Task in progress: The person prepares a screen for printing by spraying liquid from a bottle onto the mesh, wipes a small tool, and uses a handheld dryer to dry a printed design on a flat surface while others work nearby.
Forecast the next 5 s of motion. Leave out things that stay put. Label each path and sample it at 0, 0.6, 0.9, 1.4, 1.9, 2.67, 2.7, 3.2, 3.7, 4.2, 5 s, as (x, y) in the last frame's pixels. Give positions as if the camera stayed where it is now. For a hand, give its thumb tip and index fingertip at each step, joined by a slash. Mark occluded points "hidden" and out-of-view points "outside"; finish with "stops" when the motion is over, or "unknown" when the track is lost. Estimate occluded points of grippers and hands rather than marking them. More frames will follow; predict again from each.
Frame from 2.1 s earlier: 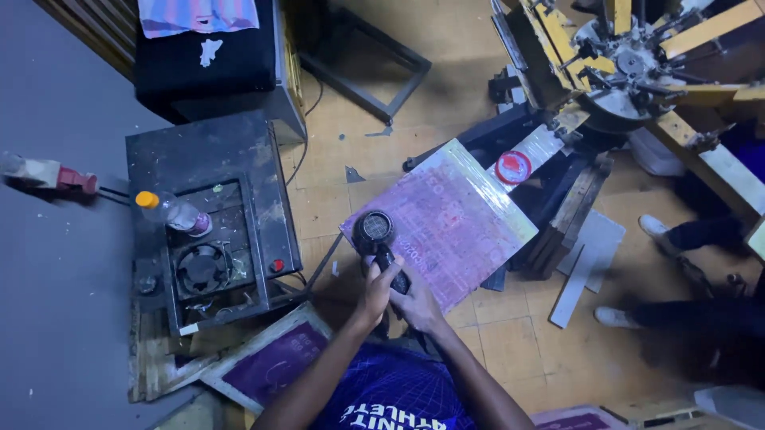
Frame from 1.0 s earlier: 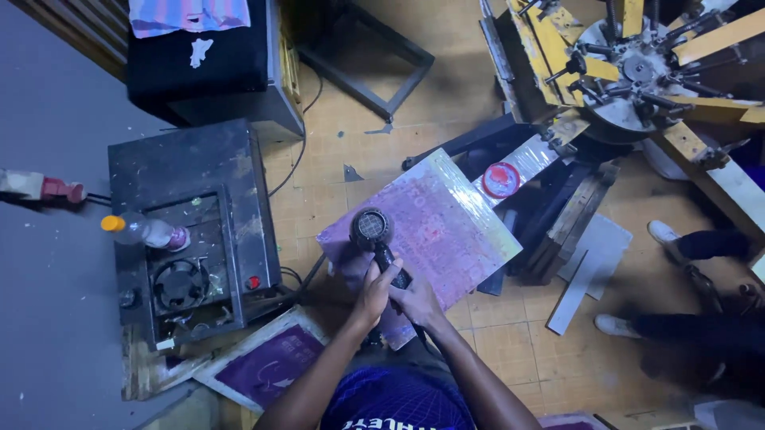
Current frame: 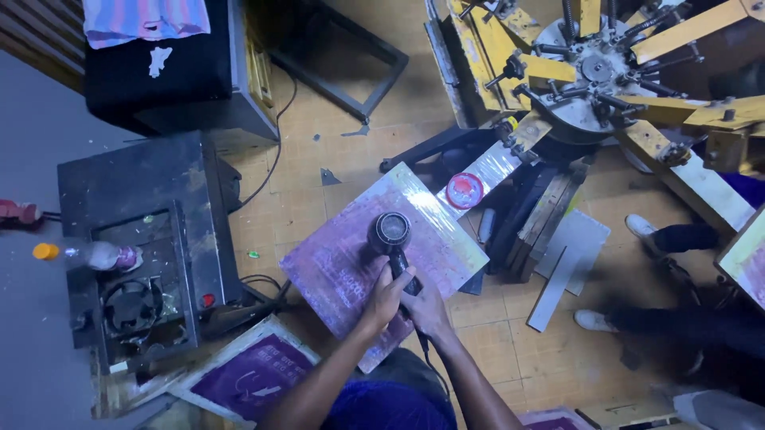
black hair dryer: (391, 239) (437, 289) (445, 340) (453, 355) (497, 367) (416, 303) (411, 303) (355, 307) (345, 316) (344, 315) (437, 317)
left hand: (416, 265)/(412, 261) (447, 325)/(441, 323) (447, 382)/(438, 376) (449, 403)/(443, 399) (492, 412)/(480, 399) (429, 346)/(423, 346) (425, 345)/(420, 344) (379, 342)/(378, 330) (369, 348)/(369, 335) (365, 351)/(363, 345) (456, 355)/(445, 351)
right hand: (385, 281)/(396, 276) (419, 338)/(428, 337) (418, 390)/(426, 391) (418, 404)/(427, 392) (462, 415)/(469, 398) (413, 358)/(416, 340) (410, 358)/(412, 342) (364, 358)/(370, 359) (350, 371)/(355, 371) (341, 365)/(352, 364) (427, 374)/(435, 372)

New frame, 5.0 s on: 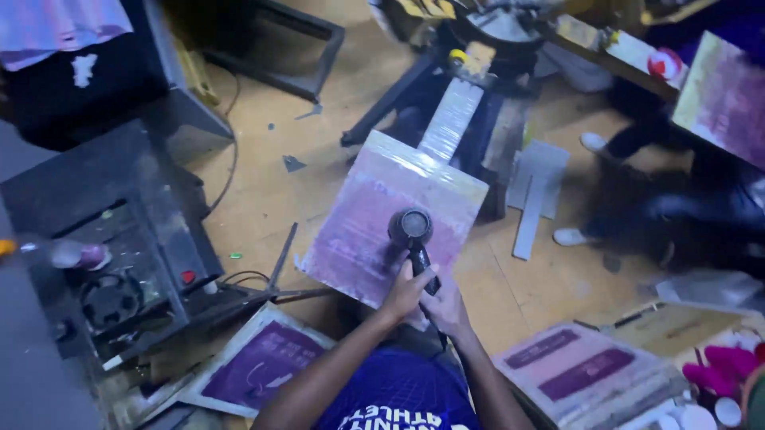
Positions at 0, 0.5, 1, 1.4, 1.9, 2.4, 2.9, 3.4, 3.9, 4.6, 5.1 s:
black hair dryer: (412, 235) (457, 228) (415, 225) (382, 221) (344, 229) (323, 242) (321, 258) (332, 255) (341, 249) (411, 251) (473, 266)
pink-stained press platen: (394, 227) (394, 227) (394, 227) (394, 227) (396, 221) (390, 224) (374, 224) (308, 182) (233, 16) stops
left hand: (438, 264)/(428, 268) (476, 259)/(463, 260) (440, 256)/(430, 244) (394, 257)/(391, 250) (347, 256)/(351, 250) (315, 264)/(323, 257) (311, 273)/(319, 266) (314, 264)/(321, 263) (316, 271)/(323, 268) (368, 256)/(372, 256) (405, 260)/(406, 260)
right hand: (414, 285)/(422, 283) (456, 270)/(463, 272) (427, 256)/(430, 264) (394, 270)/(404, 280) (358, 275)/(357, 255) (331, 295)/(332, 267) (325, 310)/(326, 282) (323, 307)/(335, 298) (334, 296)/(344, 294) (400, 299)/(412, 279) (464, 307)/(480, 285)

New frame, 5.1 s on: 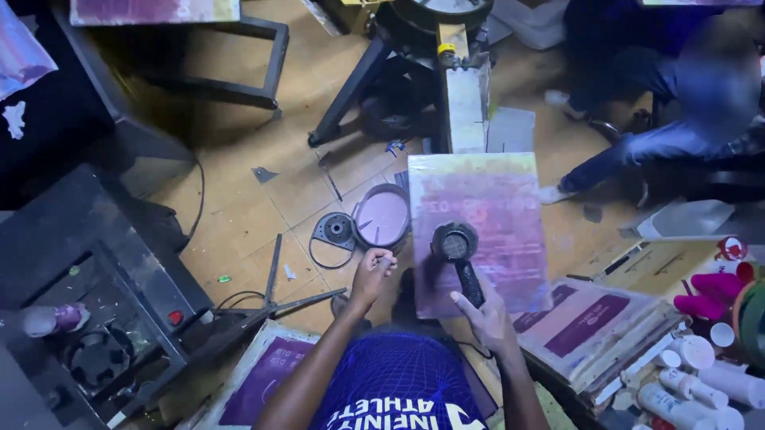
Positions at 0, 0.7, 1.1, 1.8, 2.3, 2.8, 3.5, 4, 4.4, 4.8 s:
black hair dryer: (457, 251) (355, 228) (327, 247) (331, 238) (337, 241) (362, 250) (454, 294) (387, 263) (343, 288) (391, 293)
pink-stained press platen: (478, 233) (340, 218) (255, 211) (128, 103) (128, 103) (128, 103) hidden hidden hidden hidden
pink-stained press platen: hidden (530, 96) (530, 96) (530, 96) (530, 96) (530, 96) (530, 96) (530, 96) (530, 96) (335, 274)
left hand: (389, 255)/(391, 255) (349, 262)/(346, 259) (327, 276)/(319, 258) (327, 277)/(322, 271) (329, 275)/(326, 269) (344, 279)/(342, 273) (372, 296)/(371, 290) (347, 303)/(346, 294) (322, 302)/(320, 293) (333, 296)/(330, 288)
right hand: (454, 293)/(467, 268) (364, 267)/(370, 251) (345, 287)/(346, 270) (341, 286)/(350, 275) (348, 286)/(353, 267) (366, 298)/(373, 283) (427, 338)/(436, 338) (378, 315)/(391, 294) (342, 341)/(353, 316) (383, 345)/(398, 316)

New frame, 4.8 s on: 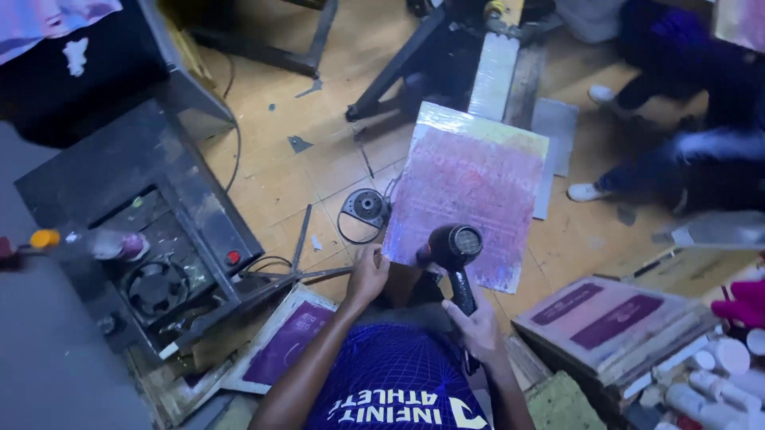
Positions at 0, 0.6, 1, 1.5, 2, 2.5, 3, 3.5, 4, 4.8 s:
black hair dryer: (455, 253) (524, 267) (557, 258) (548, 213) (494, 197) (457, 190) (420, 199) (429, 234) (450, 240) (504, 231)
pink-stained press platen: (467, 195) (533, 188) (571, 185) (601, 185) (577, 214) (529, 235) (489, 232) (456, 212) (478, 180) (518, 174)
left hand: (386, 257)/(383, 249) (426, 250)/(426, 246) (456, 256)/(455, 251) (460, 255)/(457, 252) (439, 253)/(434, 251) (418, 255)/(408, 248) (401, 257)/(399, 251) (383, 253)/(384, 250) (396, 239)/(394, 236) (445, 250)/(446, 246)
right hand: (446, 302)/(459, 278) (506, 312)/(511, 315) (540, 302)/(545, 296) (543, 261)/(552, 263) (502, 247)/(508, 241) (464, 237)/(471, 229) (430, 240)/(429, 224) (439, 281)/(433, 255) (450, 275)/(455, 266) (493, 270)/(500, 270)

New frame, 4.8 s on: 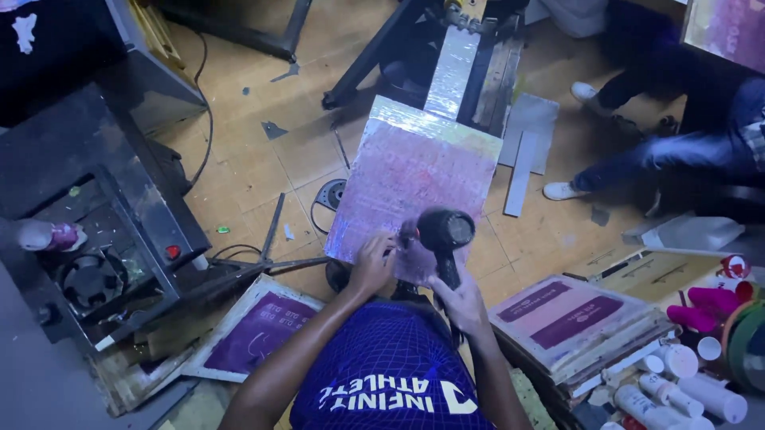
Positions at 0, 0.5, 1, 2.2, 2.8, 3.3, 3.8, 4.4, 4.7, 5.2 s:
black hair dryer: (443, 238) (413, 228) (469, 262) (456, 189) (367, 184) (349, 226) (386, 235) (447, 254) (477, 258) (481, 255)
left hand: (394, 252)/(396, 248) (377, 253)/(373, 241) (397, 255)/(396, 239) (384, 254)/(380, 240) (347, 256)/(346, 248) (322, 260)/(319, 251) (346, 253)/(350, 249) (386, 254)/(394, 249) (396, 254)/(411, 244) (404, 256)/(414, 247)
right hand: (430, 277)/(438, 277) (409, 275)/(412, 270) (461, 305)/(466, 294) (443, 234)/(447, 229) (371, 230)/(373, 219) (356, 273)/(357, 252) (387, 279)/(390, 262) (436, 296)/(446, 291) (458, 304)/(464, 297) (467, 298)/(473, 295)

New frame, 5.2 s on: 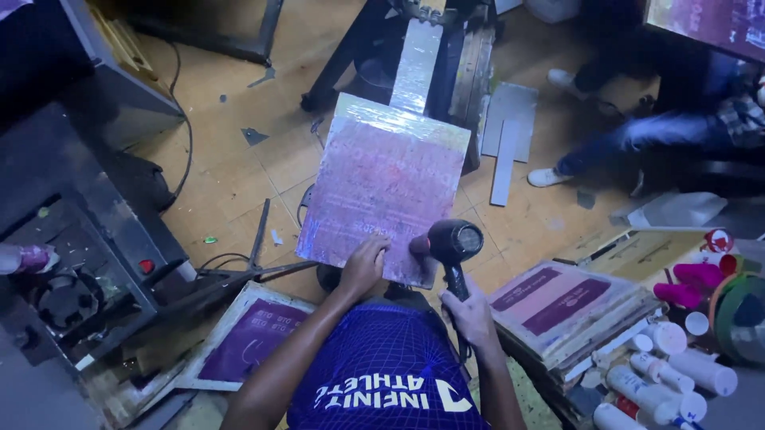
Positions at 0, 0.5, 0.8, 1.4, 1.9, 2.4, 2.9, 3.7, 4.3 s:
black hair dryer: (453, 248) (453, 195) (419, 177) (343, 174) (326, 220) (317, 221) (379, 235) (452, 253) (444, 206)
pink-stained press platen: (384, 189) (383, 195) (382, 194) (378, 194) (368, 191) stops
left hand: (381, 254)/(390, 244) (369, 246)/(372, 234) (374, 256)/(369, 236) (349, 258)/(345, 245) (314, 259)/(317, 250) (294, 264)/(294, 259) (340, 249)/(341, 244) (385, 250)/(387, 241) (367, 248)/(369, 240)
right hand: (441, 292)/(448, 289) (442, 239)/(445, 231) (412, 225)/(418, 214) (351, 219)/(355, 204) (338, 266)/(339, 252) (326, 268)/(328, 254) (375, 281)/(380, 267) (439, 297)/(448, 281) (434, 252)/(440, 247)

